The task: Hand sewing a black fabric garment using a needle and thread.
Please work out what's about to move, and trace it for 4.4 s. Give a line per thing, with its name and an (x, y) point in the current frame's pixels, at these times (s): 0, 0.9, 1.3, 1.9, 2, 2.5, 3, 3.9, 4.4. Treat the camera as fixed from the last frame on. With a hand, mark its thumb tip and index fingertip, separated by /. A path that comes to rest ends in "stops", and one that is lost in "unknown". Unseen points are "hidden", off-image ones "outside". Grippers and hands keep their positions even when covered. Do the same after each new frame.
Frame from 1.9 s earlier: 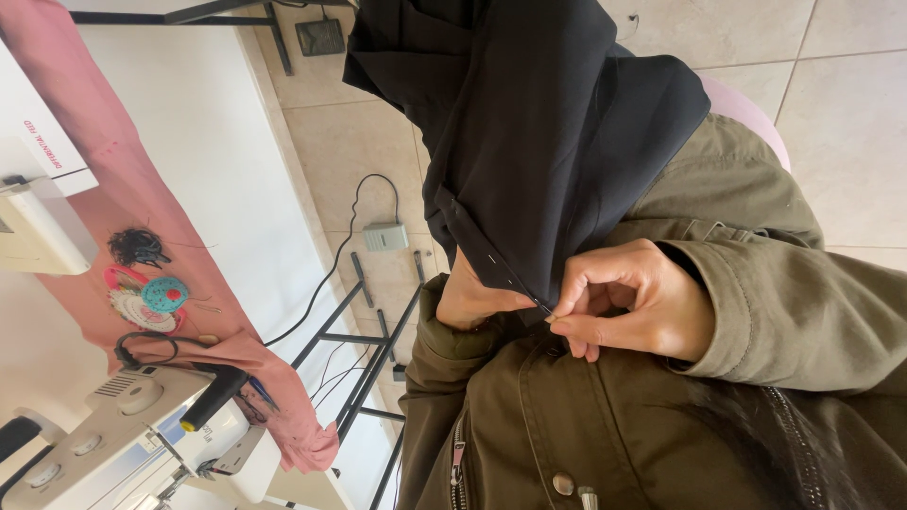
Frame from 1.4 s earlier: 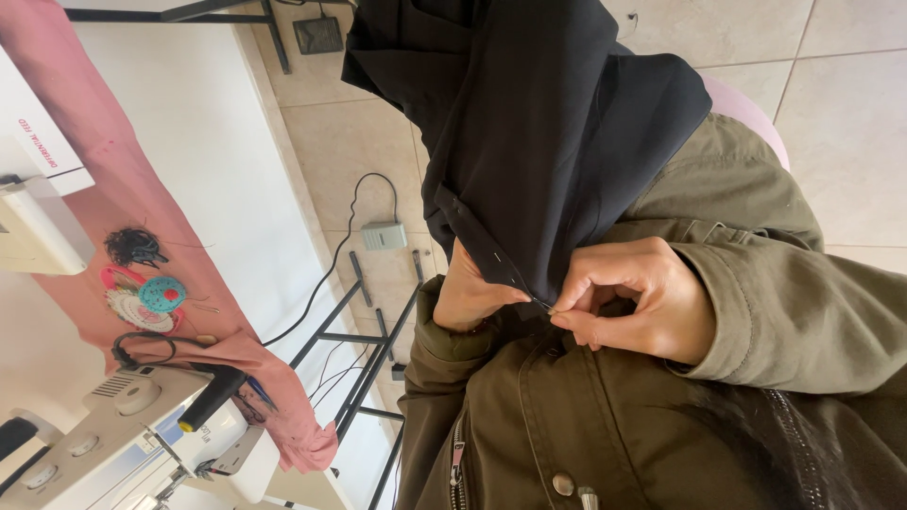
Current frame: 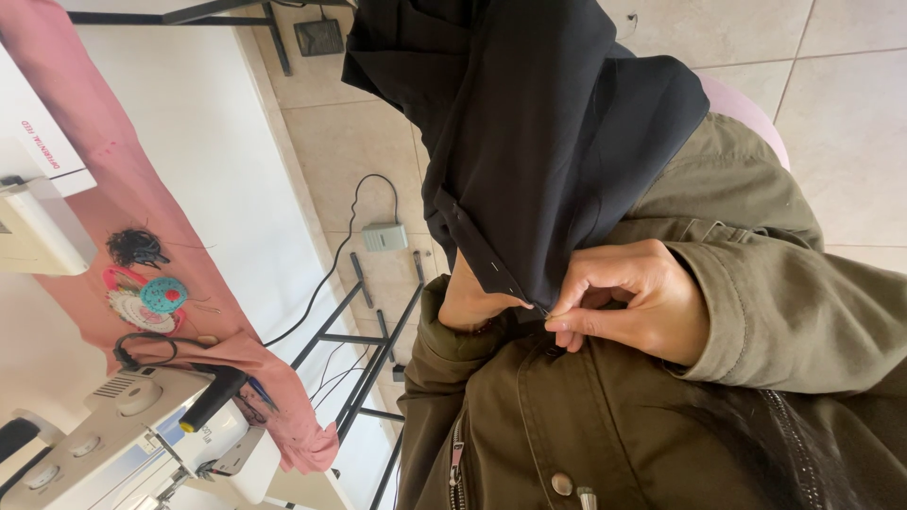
left hand: (532, 304)/(505, 206) (534, 301)/(522, 213) (533, 293)/(512, 197) (536, 301)/(514, 212) (536, 300)/(517, 216) (538, 301)/(515, 208) (537, 304)/(528, 225) (534, 302)/(515, 229) (536, 296)/(525, 286)
right hand: (559, 324)/(560, 328) (559, 326)/(569, 326) (560, 321)/(565, 322) (563, 321)/(566, 323) (565, 320)/(569, 323) (569, 325)/(580, 327) (568, 326)/(576, 328) (562, 322)/(565, 325) (562, 324)/(560, 302)

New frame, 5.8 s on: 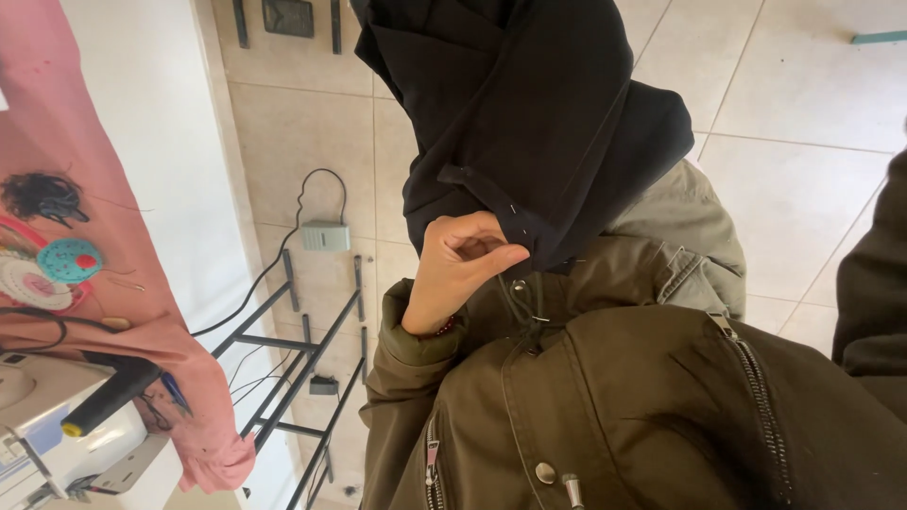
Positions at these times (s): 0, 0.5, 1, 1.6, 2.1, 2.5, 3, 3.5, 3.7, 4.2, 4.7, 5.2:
black fabric garment: (527, 120) (524, 124) (524, 128) (529, 118) (506, 113) (482, 61) (494, 67) (511, 59) (519, 39) (532, 65) (536, 73) (541, 72)
left hand: (521, 253)/(514, 252) (516, 258)/(507, 261) (501, 227)/(504, 208) (477, 166)/(492, 151) (432, 103)/(466, 118) (442, 109)/(479, 135) (478, 124)/(483, 135) (553, 199)/(569, 183) (487, 160)/(470, 165) (404, 185)/(431, 198) (467, 151)/(443, 165) (478, 133)/(462, 149)

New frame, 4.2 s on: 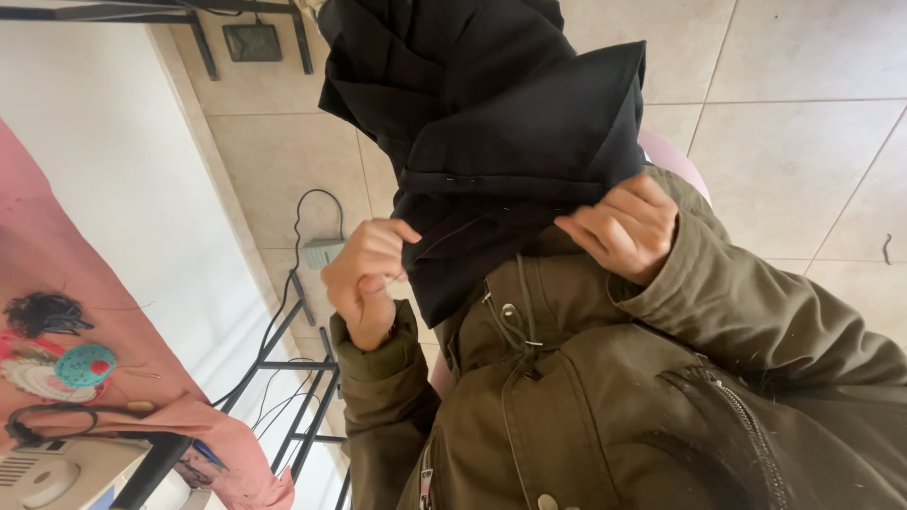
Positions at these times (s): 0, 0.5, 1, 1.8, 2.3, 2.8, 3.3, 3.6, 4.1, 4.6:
black fabric garment: (485, 125) (492, 127) (496, 126) (503, 117) (511, 112) (509, 111) (511, 111) (516, 122) (492, 129) (443, 136)
left hand: (367, 282)/(402, 273) (430, 227)/(410, 233) (439, 203)/(426, 216) (539, 203)/(549, 210) (483, 184)/(490, 190) (449, 177)/(460, 190) (428, 166)/(451, 173) (446, 191)/(444, 191) (436, 154)/(433, 169) (419, 96)/(412, 127)
right hand: (563, 212)/(582, 212) (592, 193)/(569, 182) (587, 196)/(573, 188) (587, 218)/(576, 209) (581, 207)/(578, 211) (599, 193)/(595, 191) (599, 200)/(603, 193) (621, 156)/(619, 149) (623, 151)/(614, 154) (588, 148)/(583, 155)

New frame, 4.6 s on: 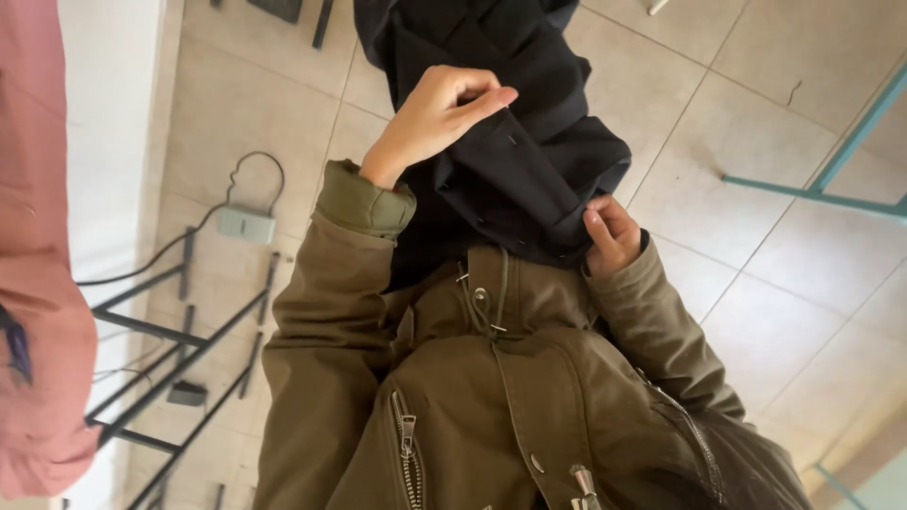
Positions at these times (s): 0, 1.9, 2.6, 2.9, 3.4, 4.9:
black fabric garment: (503, 142) (506, 147) (519, 142) (529, 134) (523, 130) (525, 155)
sewing needle with black thread: hidden hidden (537, 247) (520, 260) hidden hidden
left hand: (513, 97)/(486, 121) (457, 201)/(440, 169) (505, 155)/(506, 114) (496, 124)/(475, 53) (477, 103)/(480, 122) (514, 229)/(533, 177)
right hand: (588, 212)/(580, 217) (824, 323)/(817, 297) (547, 253)/(547, 245) (532, 260)/(532, 250) (514, 270)/(516, 261) (609, 56)/(607, 47)

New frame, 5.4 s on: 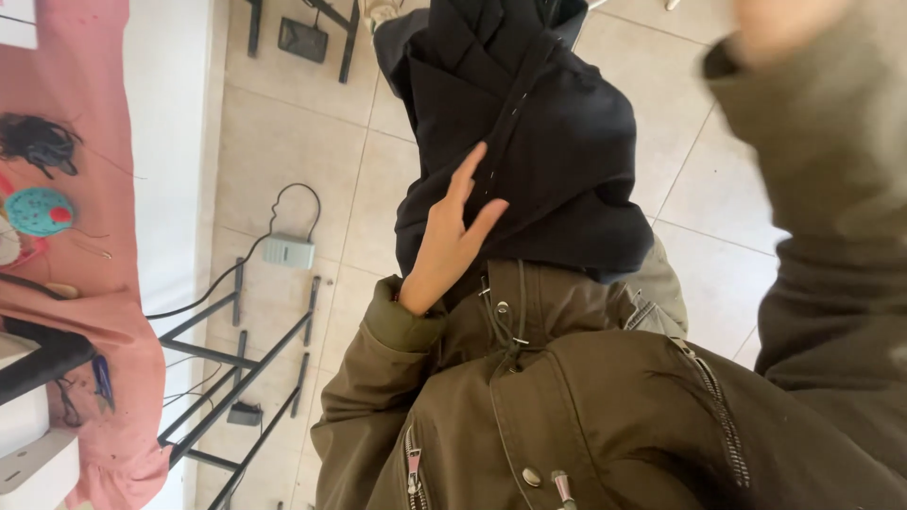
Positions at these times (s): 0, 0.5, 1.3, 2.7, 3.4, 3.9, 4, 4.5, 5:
black fabric garment: (524, 149) (547, 154) (563, 185) (600, 158) (552, 152) (554, 147) (558, 144) (600, 158) (604, 164)
sewing needle with black thread: hidden hidden (500, 136) hidden hidden hidden hidden (641, 303) (638, 297)
left hand: (502, 202)/(481, 143) (512, 202)/(496, 149) (521, 191)/(519, 161) (489, 157)/(544, 118) (544, 235)/(550, 215) (549, 221)/(553, 199) (549, 230)/(555, 213) (562, 254)/(573, 231) (557, 229)/(560, 172)

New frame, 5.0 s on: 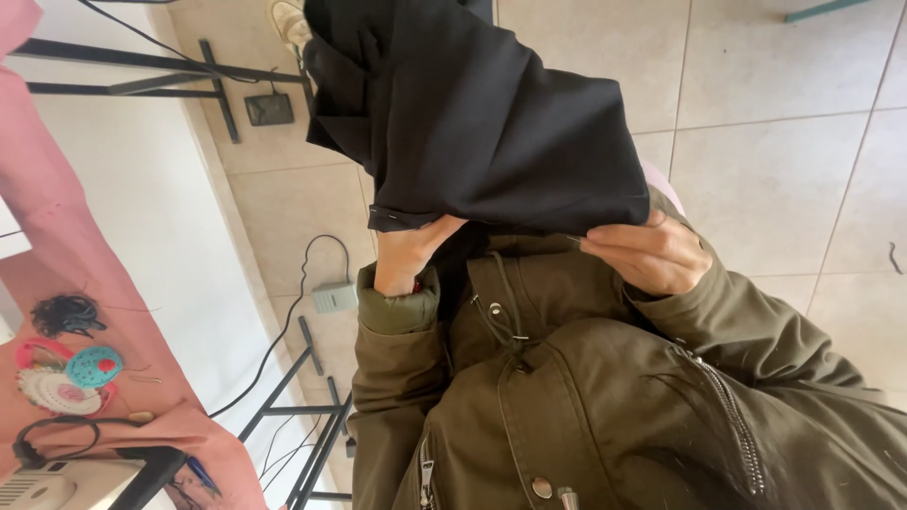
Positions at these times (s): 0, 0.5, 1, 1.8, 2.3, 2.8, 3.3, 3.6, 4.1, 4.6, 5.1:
black fabric garment: (479, 125) (480, 104) (474, 138) (473, 135) (484, 141) (495, 137) (491, 146) (489, 154) (490, 158) hidden hidden
sewing needle with black thread: (574, 239) (573, 217) (584, 249) (562, 350) (570, 253) (544, 240) (571, 250) (576, 269) (557, 263) stops
left hand: (464, 207)/(441, 152) (479, 180)/(473, 143) (506, 224)/(510, 209) (519, 222)/(514, 178) (529, 246)/(515, 186) (533, 247)/(529, 214) (518, 255)/(523, 222) (520, 264)/(514, 214) (523, 268)/(528, 235) unknown
right hand: (606, 238)/(592, 241) (584, 222)/(588, 213) (593, 248)/(598, 240) (576, 342)/(564, 338) (584, 245)/(588, 237) (565, 237)/(564, 224) (588, 244)/(595, 233) (593, 268)/(601, 256) (579, 270)/(579, 258) stops

